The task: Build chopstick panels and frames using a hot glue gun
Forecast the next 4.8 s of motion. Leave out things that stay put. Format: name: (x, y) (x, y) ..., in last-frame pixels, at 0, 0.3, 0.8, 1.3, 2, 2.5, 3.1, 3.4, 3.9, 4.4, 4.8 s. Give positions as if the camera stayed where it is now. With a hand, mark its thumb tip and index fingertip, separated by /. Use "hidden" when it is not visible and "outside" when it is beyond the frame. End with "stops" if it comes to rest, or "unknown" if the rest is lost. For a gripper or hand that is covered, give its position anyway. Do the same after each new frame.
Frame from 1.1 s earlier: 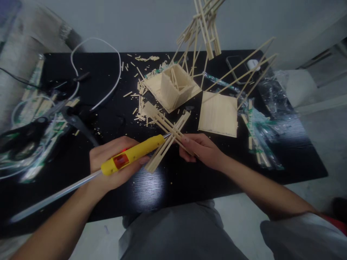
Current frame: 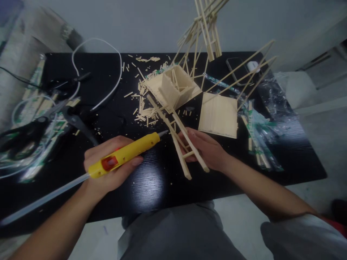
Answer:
yellow hot glue gun: (126, 154) (126, 154) (119, 146) (114, 116) (126, 127) (123, 128) stops
cross-shaped chopstick frame: (176, 134) (177, 134) (178, 128) (180, 120) (175, 131) (160, 153) (159, 159) stops
left hand: (143, 156)/(140, 152) (143, 156)/(140, 152) (135, 146)/(132, 143) (121, 129)/(114, 120) (124, 135)/(120, 123) (158, 166)/(157, 140) (158, 162)/(159, 147) (159, 164)/(160, 148) (161, 165)/(162, 150) (162, 164)/(163, 152) (163, 168)/(162, 151)
right hand: (188, 131)/(179, 144) (187, 131)/(180, 145) (186, 130)/(182, 137) (184, 129)/(182, 133) (176, 146)/(177, 137) (170, 169)/(173, 146) (172, 165)/(166, 150) (172, 165)/(166, 150) (172, 168)/(166, 152) stops

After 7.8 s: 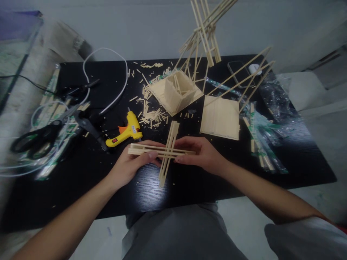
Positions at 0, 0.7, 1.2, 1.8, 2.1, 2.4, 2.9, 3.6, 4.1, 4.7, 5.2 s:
cross-shaped chopstick frame: (168, 152) (168, 152) (167, 151) (167, 148) (166, 147) (166, 146) (156, 137) (133, 124) (129, 122) (134, 123) (136, 125)
short wooden stick: hidden hidden hidden hidden hidden hidden hidden hidden hidden (175, 76) (157, 131)
left hand: (157, 151)/(165, 145) (159, 151)/(166, 146) (160, 154)/(166, 148) (168, 162)/(164, 152) (166, 160)/(160, 158) (167, 165)/(164, 147) (160, 154)/(155, 141) (143, 137)/(135, 128) (141, 136)/(132, 126) (146, 140)/(138, 134) (147, 141)/(136, 125)
right hand: (175, 163)/(170, 147) (175, 162)/(171, 147) (175, 159)/(171, 146) (173, 155)/(170, 143) (173, 156)/(171, 144) (173, 156)/(171, 143) (177, 147)/(174, 138) (194, 147)/(189, 145) (184, 86)/(178, 89) (185, 87)/(187, 92) (176, 137)/(167, 137)

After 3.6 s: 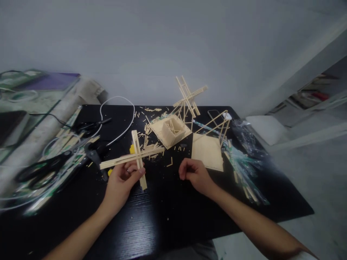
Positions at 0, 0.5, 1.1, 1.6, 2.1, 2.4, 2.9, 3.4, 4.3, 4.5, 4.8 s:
cross-shaped chopstick frame: (138, 156) (136, 154) (139, 155) (140, 157) (140, 157) (140, 156) (140, 156) (155, 170) (159, 178) stops
short wooden stick: hidden hidden (172, 125) (158, 163) (161, 181) (166, 181) (162, 181) (163, 181) hidden hidden hidden
left hand: (145, 167)/(138, 159) (144, 166)/(137, 157) (147, 170)/(140, 165) (148, 170)/(140, 156) (148, 170)/(142, 159) (147, 168)/(143, 163) (147, 168)/(144, 163) (155, 183)/(151, 183) (156, 183)/(159, 172) (156, 181)/(159, 171) (157, 181)/(158, 175)
right hand: (187, 177)/(182, 175) (178, 128)/(174, 129) (178, 132)/(180, 134) (172, 167)/(165, 168) (171, 175)/(170, 176) (174, 175)/(172, 177) (169, 180)/(167, 184) (170, 180)/(170, 161) (164, 195)/(163, 177) (164, 191)/(162, 175) (164, 189)/(162, 176)

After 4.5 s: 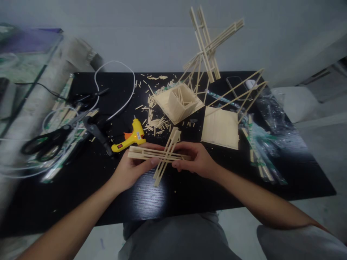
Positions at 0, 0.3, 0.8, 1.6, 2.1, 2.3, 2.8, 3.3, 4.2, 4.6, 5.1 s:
left hand: (161, 158)/(165, 148) (162, 159)/(164, 152) (164, 157)/(163, 153) (166, 158)/(164, 154) (166, 157)/(163, 154) (166, 157)/(162, 154) (168, 162)/(164, 151) stops

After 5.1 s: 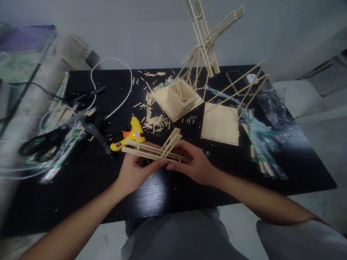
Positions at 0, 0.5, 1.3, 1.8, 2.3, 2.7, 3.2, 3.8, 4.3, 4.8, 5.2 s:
cross-shaped chopstick frame: (162, 153) (162, 154) (162, 158) (163, 155) (161, 156) (161, 156) (161, 154) (161, 156) (161, 158) (141, 143) (140, 140)
left hand: (166, 159)/(163, 152) (167, 159)/(162, 154) (166, 165)/(163, 156) (165, 164)/(162, 152) (164, 161)/(162, 154) (164, 162)/(161, 154) (166, 165)/(162, 151) (164, 162)/(161, 153) (164, 163)/(163, 157) (147, 144)/(144, 141) (147, 140)/(141, 136)
right hand: (166, 170)/(167, 151) (167, 172)/(167, 151) (167, 172)/(168, 158) (168, 168)/(168, 154) (167, 169)/(167, 155) (167, 170)/(167, 155) (167, 166)/(168, 154) (167, 169)/(167, 155) (167, 171)/(167, 157) (180, 145)/(177, 138) (172, 155)/(174, 155)

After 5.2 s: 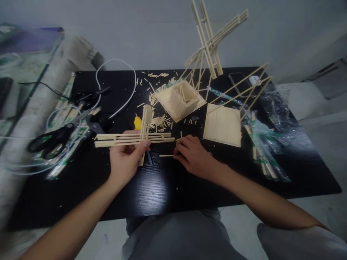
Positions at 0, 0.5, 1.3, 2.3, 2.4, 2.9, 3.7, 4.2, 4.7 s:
cross-shaped chopstick frame: (144, 139) (146, 137) (152, 139) (154, 147) (154, 147) (157, 148) (166, 150) (167, 151) (168, 154)
short wooden stick: (169, 155) (169, 149) (169, 147) (170, 147) (170, 147) (170, 149) hidden hidden hidden
left hand: (150, 139)/(144, 135) (155, 142)/(145, 132) (159, 148)/(150, 133) (163, 152)/(151, 135) (163, 152)/(151, 135) (162, 155)/(153, 138) (161, 159)/(160, 144) (161, 160)/(164, 148) (164, 162)/(166, 150)
right hand: (174, 155)/(176, 155) (177, 150)/(174, 150) (179, 153)/(172, 149) (177, 153)/(173, 150) (177, 152)/(173, 150) (176, 152)/(174, 152) (173, 154)/(173, 156) (173, 154)/(172, 155) (171, 155)/(171, 158)

